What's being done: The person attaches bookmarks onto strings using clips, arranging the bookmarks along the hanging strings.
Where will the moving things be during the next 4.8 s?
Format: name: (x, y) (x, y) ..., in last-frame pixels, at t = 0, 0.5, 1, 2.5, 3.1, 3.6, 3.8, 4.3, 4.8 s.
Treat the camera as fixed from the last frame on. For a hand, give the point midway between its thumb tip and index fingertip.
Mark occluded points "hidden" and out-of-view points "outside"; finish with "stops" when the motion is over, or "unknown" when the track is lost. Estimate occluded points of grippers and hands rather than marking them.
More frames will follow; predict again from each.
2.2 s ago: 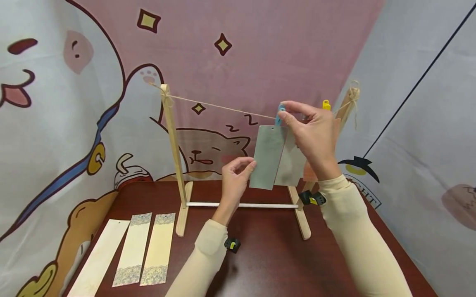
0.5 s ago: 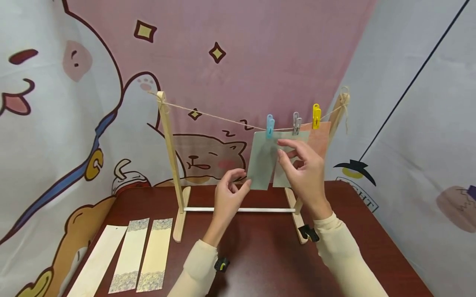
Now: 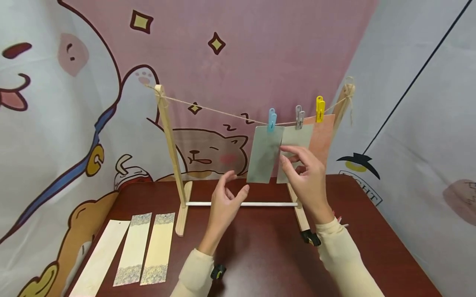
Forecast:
yellow bookmark with patterned ends: (158, 247) (158, 247) (158, 247) (158, 247) (158, 247) (164, 238) (164, 239) (163, 240) (163, 244)
left hand: (247, 179) (239, 187) (226, 196) (185, 224) (169, 235) (167, 245) (167, 247) (162, 250) (156, 246)
right hand: (287, 153) (301, 164) (310, 172) (326, 200) (331, 208) (335, 214) (335, 215) (332, 218) (330, 218)

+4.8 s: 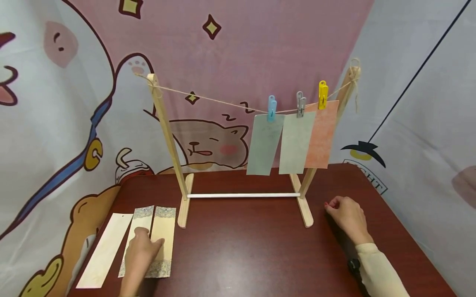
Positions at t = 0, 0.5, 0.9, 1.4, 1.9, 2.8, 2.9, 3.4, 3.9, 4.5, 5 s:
yellow bookmark with patterned ends: (161, 239) (160, 235) (169, 229) (178, 224) (194, 210) (215, 181) (215, 179) (222, 171) (226, 163) (229, 154) (232, 149)
red clip: (329, 205) (332, 197) (329, 193) (326, 183) (315, 175) (297, 152) (294, 150) (280, 136) (264, 121) (255, 101) (251, 98)
left hand: (158, 239) (159, 232) (165, 227) (174, 220) (189, 210) (210, 181) (211, 179) (217, 172) (222, 164) (225, 155) (228, 151)
right hand: (334, 209) (337, 198) (333, 194) (330, 184) (320, 174) (304, 148) (302, 145) (286, 132) (270, 116) (259, 93) (254, 89)

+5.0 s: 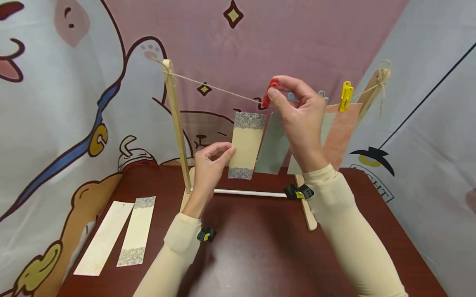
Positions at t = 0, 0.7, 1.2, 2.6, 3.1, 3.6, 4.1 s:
red clip: (270, 94) (261, 100) (259, 107) stops
cream bookmark with patterned ends: (137, 231) (137, 231) (137, 231) (137, 231) (137, 231) (137, 231) (149, 225)
left hand: (239, 148) (244, 146) (245, 146) (204, 194) (181, 208) (161, 215) (148, 234)
right hand: (276, 84) (266, 92) (264, 99) (314, 155) (328, 170) (343, 185) (344, 201)

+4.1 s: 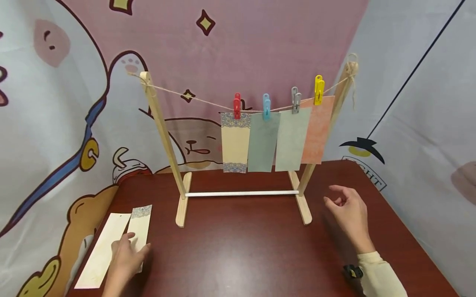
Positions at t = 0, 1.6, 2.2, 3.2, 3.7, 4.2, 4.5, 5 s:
cream bookmark with patterned ends: (138, 232) (141, 241) (153, 233) (173, 208) (183, 189) (190, 171) (194, 161) (198, 152)
red clip: hidden (330, 206) (320, 191) (275, 175) (256, 160) (240, 144) (230, 127) (218, 104)
left hand: (145, 241) (137, 252) (148, 238) (167, 219) (177, 201) (185, 183) (188, 174) (193, 165)
right hand: (334, 193) (336, 210) (324, 192) (280, 173) (261, 156) (246, 139) (235, 121) (223, 96)

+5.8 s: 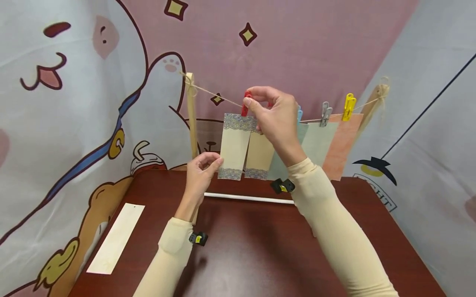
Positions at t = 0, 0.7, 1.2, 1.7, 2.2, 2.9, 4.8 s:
plain ivory bookmark: (117, 238) (117, 238) (117, 238) (117, 238) (117, 238) (117, 238) (129, 246)
left hand: (226, 159) (227, 158) (223, 164) (217, 178) (205, 197) (166, 217) (121, 246)
right hand: (251, 96) (244, 103) (264, 117) (287, 148) (312, 173) (343, 203) (353, 230)

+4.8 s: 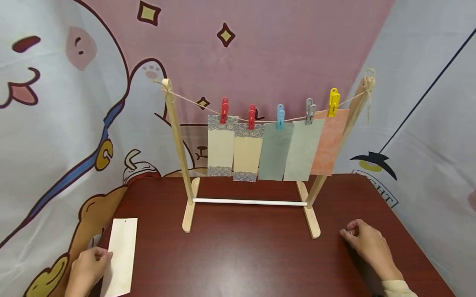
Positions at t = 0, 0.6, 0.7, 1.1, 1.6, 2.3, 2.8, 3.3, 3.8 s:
plain ivory bookmark: (120, 257) (131, 227) (133, 222) (148, 211) (165, 190) (177, 171) (182, 158) (184, 152) hidden
gray clip: hidden (331, 208) (327, 204) (302, 192) (273, 174) (228, 138) (199, 109) (182, 94) hidden
left hand: (113, 257) (124, 230) (127, 225) (142, 215) (158, 196) (171, 177) (178, 163) (180, 156) unknown
right hand: (352, 230) (335, 207) (331, 204) (308, 192) (279, 171) (241, 131) (217, 99) (202, 84) unknown

